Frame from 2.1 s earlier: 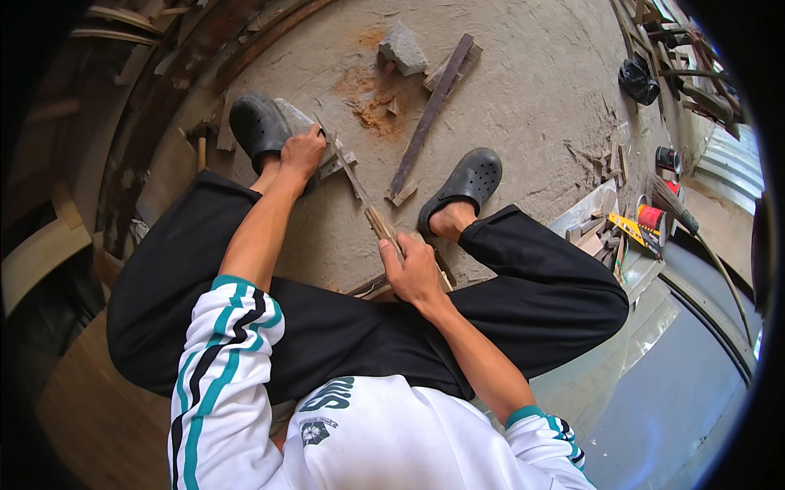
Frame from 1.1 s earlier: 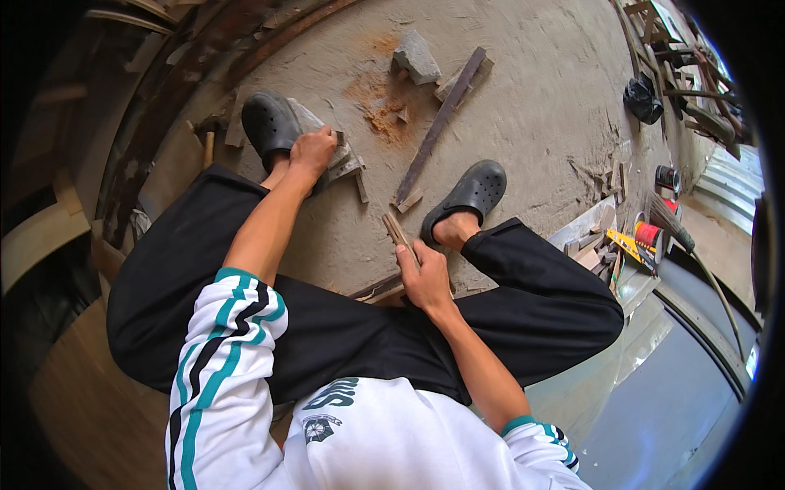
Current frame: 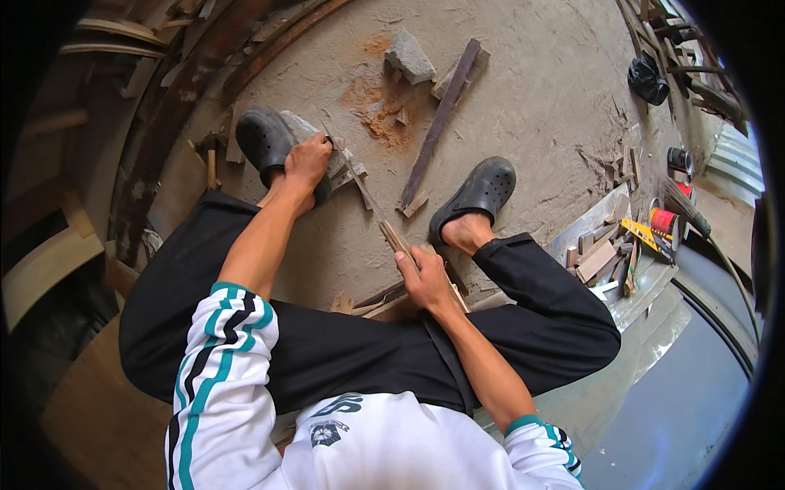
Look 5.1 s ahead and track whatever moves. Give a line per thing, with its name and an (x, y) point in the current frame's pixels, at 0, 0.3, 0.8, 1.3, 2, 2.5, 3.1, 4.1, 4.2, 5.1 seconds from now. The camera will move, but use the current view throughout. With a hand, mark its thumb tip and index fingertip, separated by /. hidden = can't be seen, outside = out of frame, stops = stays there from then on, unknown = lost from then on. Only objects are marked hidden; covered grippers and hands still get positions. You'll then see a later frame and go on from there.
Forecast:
hand saw with wooden handle: (377, 216) (379, 212) (377, 202) (384, 213) (377, 197) (378, 196) (389, 206) (400, 189) (398, 188) (376, 202)
right hand: (399, 254)/(410, 265) (403, 248)/(412, 260) (403, 239)/(413, 253) (406, 244)/(417, 257) (385, 207)/(406, 236) (387, 207)/(407, 235) (395, 215)/(416, 246) (408, 211)/(420, 235) (405, 211)/(417, 233) (388, 217)/(401, 241)

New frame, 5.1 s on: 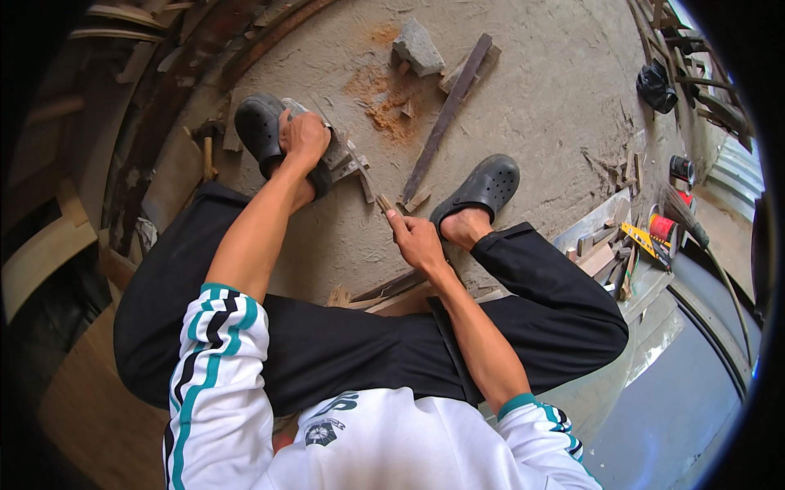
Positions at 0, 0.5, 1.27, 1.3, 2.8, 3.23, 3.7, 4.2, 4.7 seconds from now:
hand saw with wooden handle: (378, 196) (376, 188) (363, 154) (362, 154) (373, 179) (379, 177) (375, 184) (380, 185) (372, 174)
right hand: (390, 212)/(402, 237) (389, 203)/(402, 232) (380, 175)/(391, 205) (379, 176)/(391, 205) (386, 197)/(399, 222) (392, 195)/(405, 221) (389, 203)/(406, 231) (393, 203)/(413, 234) (385, 205)/(399, 220)

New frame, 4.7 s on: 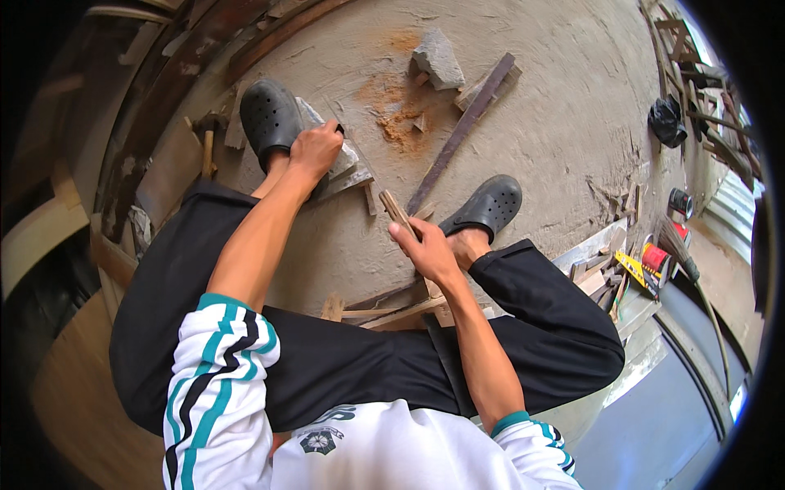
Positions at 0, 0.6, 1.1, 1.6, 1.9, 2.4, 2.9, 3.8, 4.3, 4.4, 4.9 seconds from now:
hand saw with wooden handle: (381, 191) (385, 189) (387, 203) (385, 195) (390, 200) (392, 202) (391, 200) (397, 200) (404, 207) (406, 204) (403, 200)
left hand: (333, 140)/(330, 143) (334, 136)/(332, 137) (332, 136)/(332, 136) (331, 136)/(331, 138) (332, 136)/(331, 139) (332, 137)/(331, 139) (332, 138)/(331, 140) (332, 136)/(332, 137) (333, 134)/(332, 136) (333, 133)/(332, 133) (338, 121)/(334, 121)
right hand: (392, 226)/(403, 240) (403, 237)/(414, 245) (407, 247)/(416, 254) (408, 240)/(412, 239) (407, 234)/(413, 245) (406, 225)/(416, 247) (405, 221)/(416, 246) (410, 221)/(423, 249) (416, 227)/(428, 256) (418, 225)/(431, 256) (419, 223)/(423, 250)

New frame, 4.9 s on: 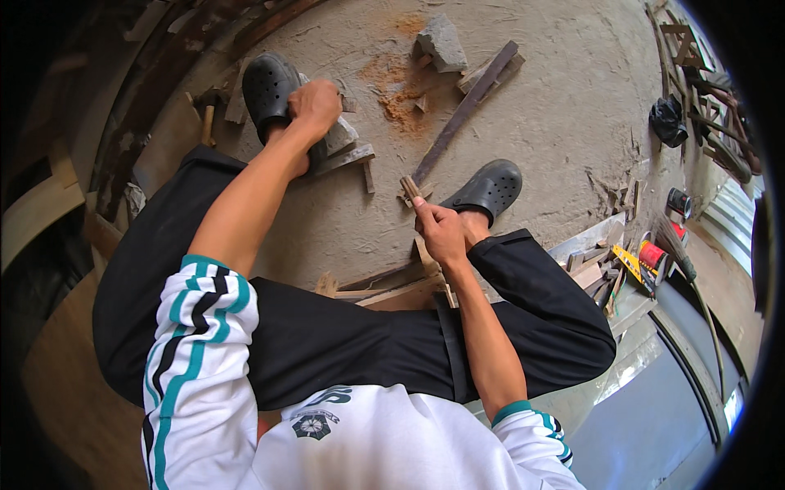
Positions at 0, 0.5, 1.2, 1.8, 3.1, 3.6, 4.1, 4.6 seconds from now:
hand saw with wooden handle: (402, 176) (393, 186) (395, 179) (403, 186) (406, 178) (404, 168) (438, 156) (409, 172)
short dark wood strip: (345, 104) (342, 105) (338, 104) (341, 107) (340, 99) (344, 95) (330, 97) (344, 99)
left hand: (339, 99)/(335, 99) (327, 100)/(329, 101) (325, 100)/(323, 102) (329, 103)/(327, 102) (330, 99)/(330, 102) (335, 100)/(336, 97) (373, 133)/(373, 108) (336, 109)/(336, 108)
right hand: (418, 200)/(421, 228) (406, 209)/(413, 233) (409, 200)/(419, 229) (419, 208)/(427, 242) (419, 195)/(429, 227) (430, 192)/(430, 222) (436, 211)/(451, 209) (428, 220)/(436, 229)

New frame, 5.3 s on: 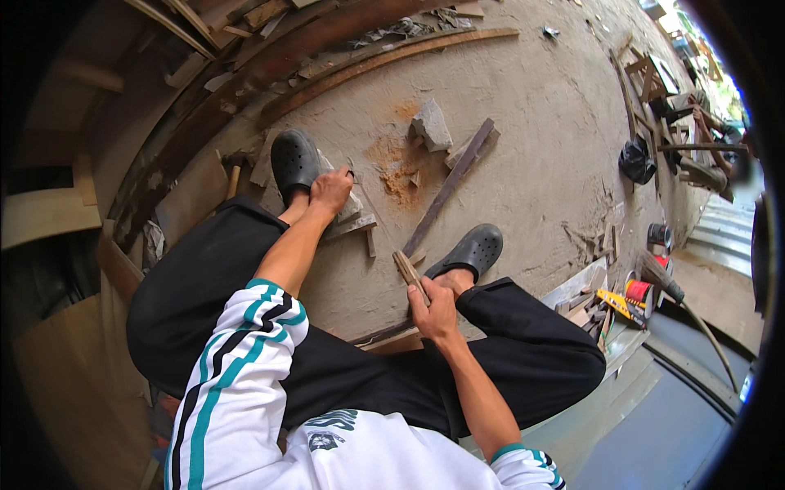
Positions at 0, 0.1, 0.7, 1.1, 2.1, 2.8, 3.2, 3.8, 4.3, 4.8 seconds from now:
hand saw with wooden handle: (395, 251) (395, 249) (398, 248) (398, 249) (398, 241) (381, 216) (382, 217) (391, 226) (395, 232) (444, 227)
left hand: (345, 182)/(345, 182) (344, 183)/(344, 183) (342, 179)/(341, 178) (339, 180)/(339, 179) (339, 179)/(338, 179) (339, 184)/(338, 187) (339, 184)/(339, 187) (339, 184)/(338, 187) (340, 181)/(340, 182) (387, 205)/(384, 184)
right hand: (412, 286)/(418, 293) (412, 286)/(418, 291) (416, 286)/(423, 293) (415, 288)/(421, 294) (413, 283)/(422, 287) (400, 257)/(407, 258) (402, 258)/(409, 261) (408, 263)/(417, 267) (417, 270)/(425, 276) (496, 282)/(481, 298)

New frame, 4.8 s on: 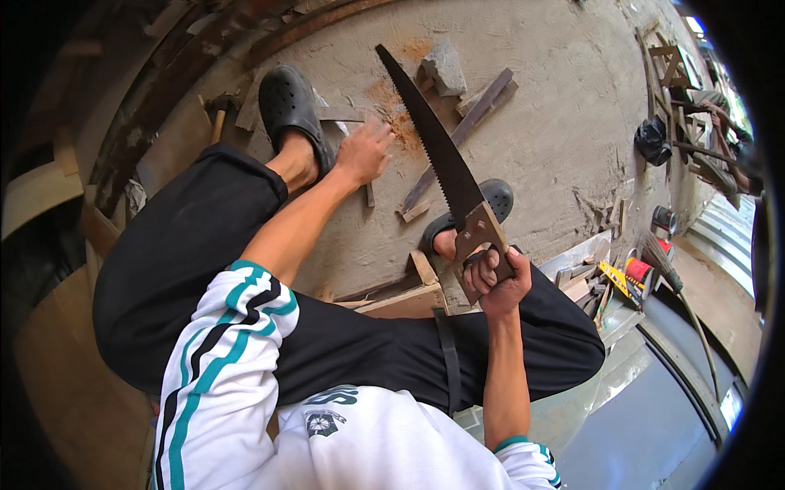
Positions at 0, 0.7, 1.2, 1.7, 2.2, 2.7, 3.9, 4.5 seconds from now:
hand saw with wooden handle: (457, 180) (452, 158) (462, 156) (438, 129) (374, 149) (374, 144) (384, 158) (387, 157)
left hand: (389, 150)/(387, 127) (341, 53)/(367, 54) (380, 59)/(385, 59) (336, 88)/(335, 94) (338, 119)/(339, 117) stops
right hand: (512, 248)/(494, 264) (528, 228)/(514, 257) (539, 230)/(518, 259) (457, 177)/(442, 191) (394, 181)/(397, 193) (400, 176)/(398, 189) (406, 184)/(411, 199) (408, 180)/(409, 197)

